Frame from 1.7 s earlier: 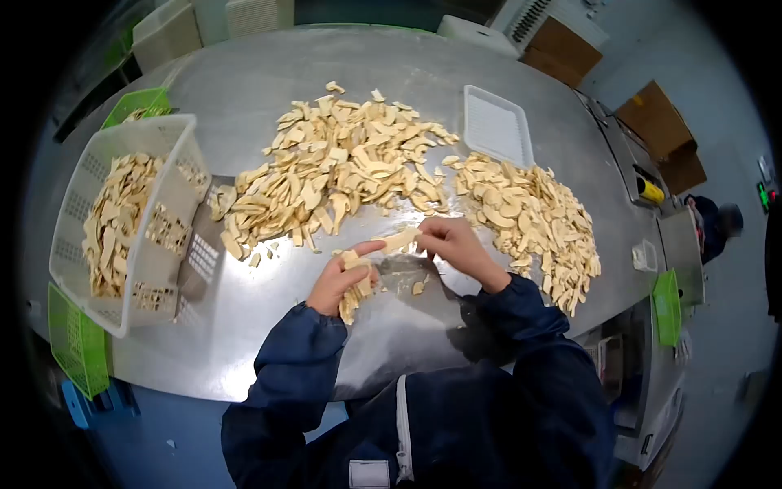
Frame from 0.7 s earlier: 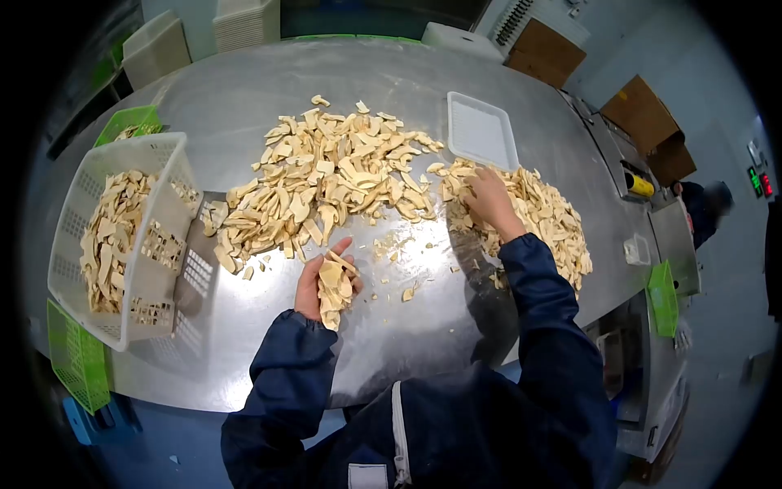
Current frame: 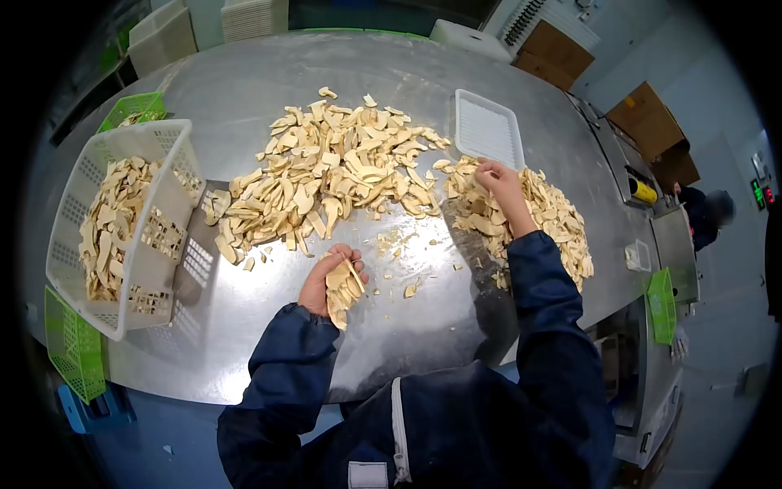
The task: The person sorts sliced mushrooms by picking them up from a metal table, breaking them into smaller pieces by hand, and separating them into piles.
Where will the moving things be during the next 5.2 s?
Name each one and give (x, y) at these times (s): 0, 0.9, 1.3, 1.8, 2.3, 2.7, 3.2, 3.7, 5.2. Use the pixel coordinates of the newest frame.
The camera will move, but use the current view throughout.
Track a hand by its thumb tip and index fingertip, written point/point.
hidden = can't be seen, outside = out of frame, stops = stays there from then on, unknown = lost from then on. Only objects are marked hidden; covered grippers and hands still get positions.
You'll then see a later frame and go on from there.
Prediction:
pale mushroom slice: hidden (375, 273) (362, 262) hidden hidden hidden hidden hidden hidden
pale mushroom slice: hidden hidden hidden (337, 231) (349, 243) (356, 246) (368, 262) (353, 274) hidden
left hand: (337, 254)/(345, 252) (365, 269)/(363, 268) (349, 260)/(353, 253) (338, 249)/(342, 238) (348, 255)/(349, 251) (354, 263)/(356, 257) (358, 265)/(361, 260) (340, 258)/(343, 256) (339, 261)/(345, 254)
right hand: (477, 173)/(478, 174) (376, 259)/(377, 255) (387, 223)/(388, 224) (352, 237)/(350, 236) (357, 254)/(363, 254) (385, 234)/(384, 231) (389, 269)/(395, 287) (433, 192)/(440, 195) (430, 218)/(424, 206)

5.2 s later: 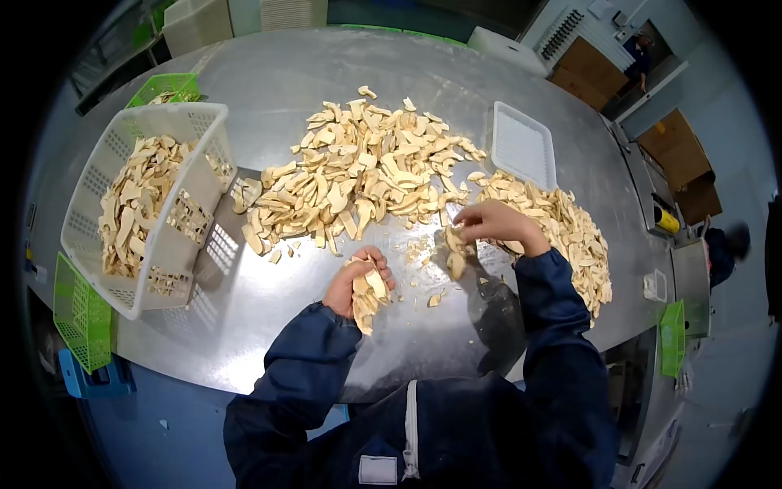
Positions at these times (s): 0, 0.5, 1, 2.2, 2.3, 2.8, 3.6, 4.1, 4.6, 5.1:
bunch of mushroom slices: (368, 297) (368, 298) (367, 296) (368, 298) (369, 299) (372, 300) (377, 305) (378, 323) (378, 311) (379, 311)
pale mushroom slice: hidden hidden hidden (410, 208) (421, 214) (446, 246) hidden hidden hidden hidden
broad mushroom slice: hidden hidden hidden hidden hidden hidden (460, 281) (418, 290) (402, 262) (403, 268)
left hand: (369, 265)/(376, 258) (371, 265)/(376, 258) (370, 264)/(376, 257) (374, 266)/(380, 258) (375, 266)/(380, 258) (376, 269)/(389, 254) (384, 276)/(399, 260) (399, 299)/(422, 284) (388, 280)/(407, 252) (393, 287)/(408, 261)
right hand: (463, 231)/(457, 217) (447, 227)/(449, 219) (408, 187)/(415, 181) (416, 216)/(426, 220) (426, 227)/(426, 227) (454, 237)/(449, 224) (466, 295)/(466, 271) (421, 302)/(410, 264) (424, 279)/(416, 252) (426, 270)/(425, 283)

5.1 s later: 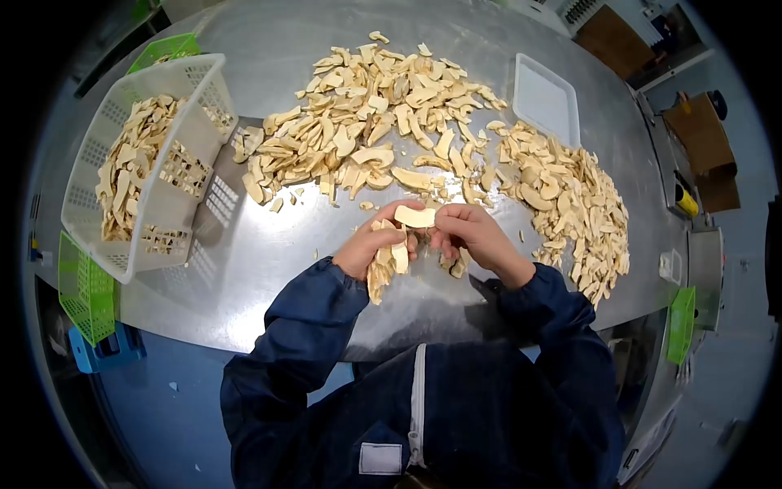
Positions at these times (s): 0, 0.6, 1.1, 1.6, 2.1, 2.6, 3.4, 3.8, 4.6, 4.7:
bunch of mushroom slices: (386, 263) (372, 248) (386, 271) (383, 269) (383, 259) (381, 257) (385, 249) stops
broad mushroom slice: (414, 216) (388, 192) (424, 239) hidden hidden hidden hidden hidden hidden hidden
long mushroom slice: hidden hidden hidden hidden hidden hidden (443, 169) (388, 218) hidden hidden
curved mushroom slice: hidden hidden hidden hidden hidden hidden hidden hidden (416, 186) (401, 196)
left hand: (402, 236)/(420, 209) (373, 216)/(390, 182) (400, 252)/(430, 235) (400, 243)/(420, 236) (393, 227)/(411, 216) (388, 223)/(410, 214) (377, 208)/(399, 200) (365, 200)/(388, 189) (383, 211)/(395, 190) (383, 211)/(394, 197)
right hand: (439, 220)/(437, 234) (472, 270)/(467, 258) (486, 236)/(482, 230) (380, 176)/(369, 145) (469, 160)/(466, 151) (456, 180)/(457, 173) (452, 182)/(461, 183) (419, 199)/(423, 191) (428, 196)/(427, 206) (421, 210)/(425, 226)

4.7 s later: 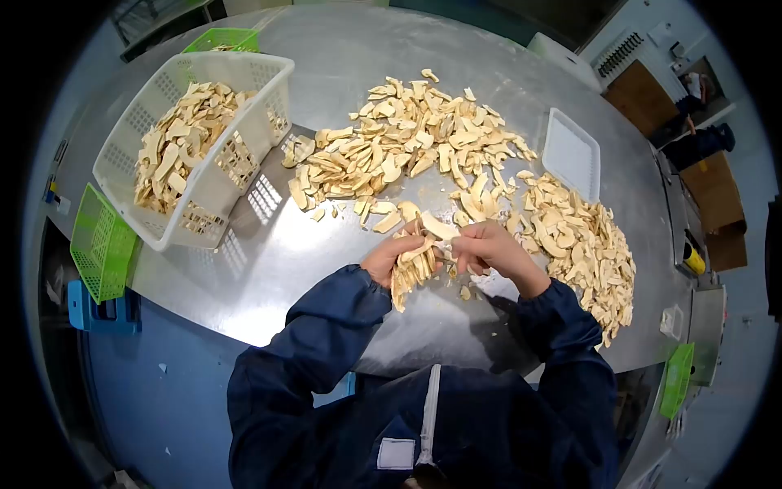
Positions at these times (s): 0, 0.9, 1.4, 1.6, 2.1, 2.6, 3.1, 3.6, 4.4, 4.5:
small mushroom piece: hidden hidden (457, 255) (454, 255) (451, 252) (417, 247) hidden hidden hidden hidden
left hand: (421, 237)/(432, 226) (140, 92)/(148, 81) (422, 254)/(432, 234) (434, 260)/(441, 250) (430, 233)/(441, 214) (418, 222)/(432, 219) (434, 240)/(442, 242) (422, 232)/(439, 232) (414, 227)/(431, 221) (416, 221)/(431, 212)
right hand: (455, 241)/(455, 257) (522, 222)/(522, 239) (486, 256)/(489, 252) (519, 228)/(520, 225) (477, 236)/(482, 239) (454, 254)/(459, 247) (458, 260)/(458, 266) (546, 224)/(545, 219) (486, 184)/(486, 179) (478, 188)/(476, 181)

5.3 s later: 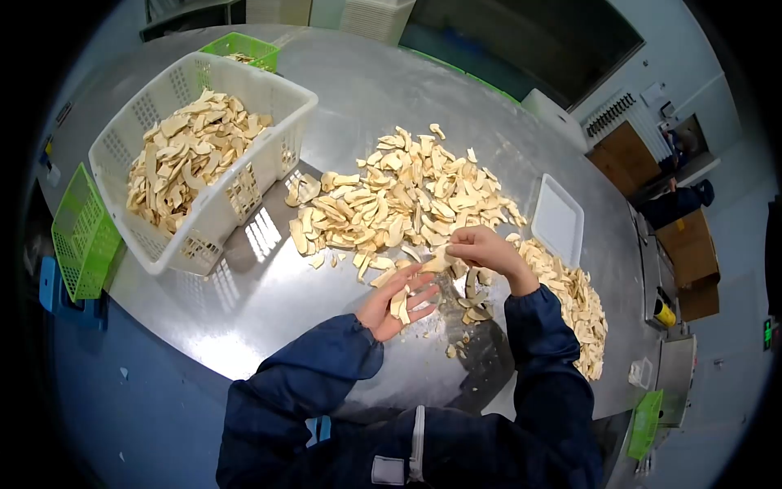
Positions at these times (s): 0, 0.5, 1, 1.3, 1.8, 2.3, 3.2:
small bunch of mushroom pieces: (400, 306) (397, 305) (402, 301) (403, 306) (404, 314) (400, 314) (401, 323)
pale mushroom slice: (435, 262) (423, 269) (411, 277) (413, 281) (420, 285) (413, 287) hidden
left hand: (404, 275)/(421, 268) (398, 275)/(415, 272) (400, 273)/(419, 263) (403, 278)/(418, 267) (411, 285)/(422, 276) (407, 286)/(421, 279) (417, 294)/(422, 294)
right hand: (449, 247)/(455, 250) (458, 233)/(458, 232) (445, 265)/(440, 263) (423, 295)/(421, 297) (432, 293)/(434, 293) (464, 283)/(460, 279) (457, 301)/(466, 291)

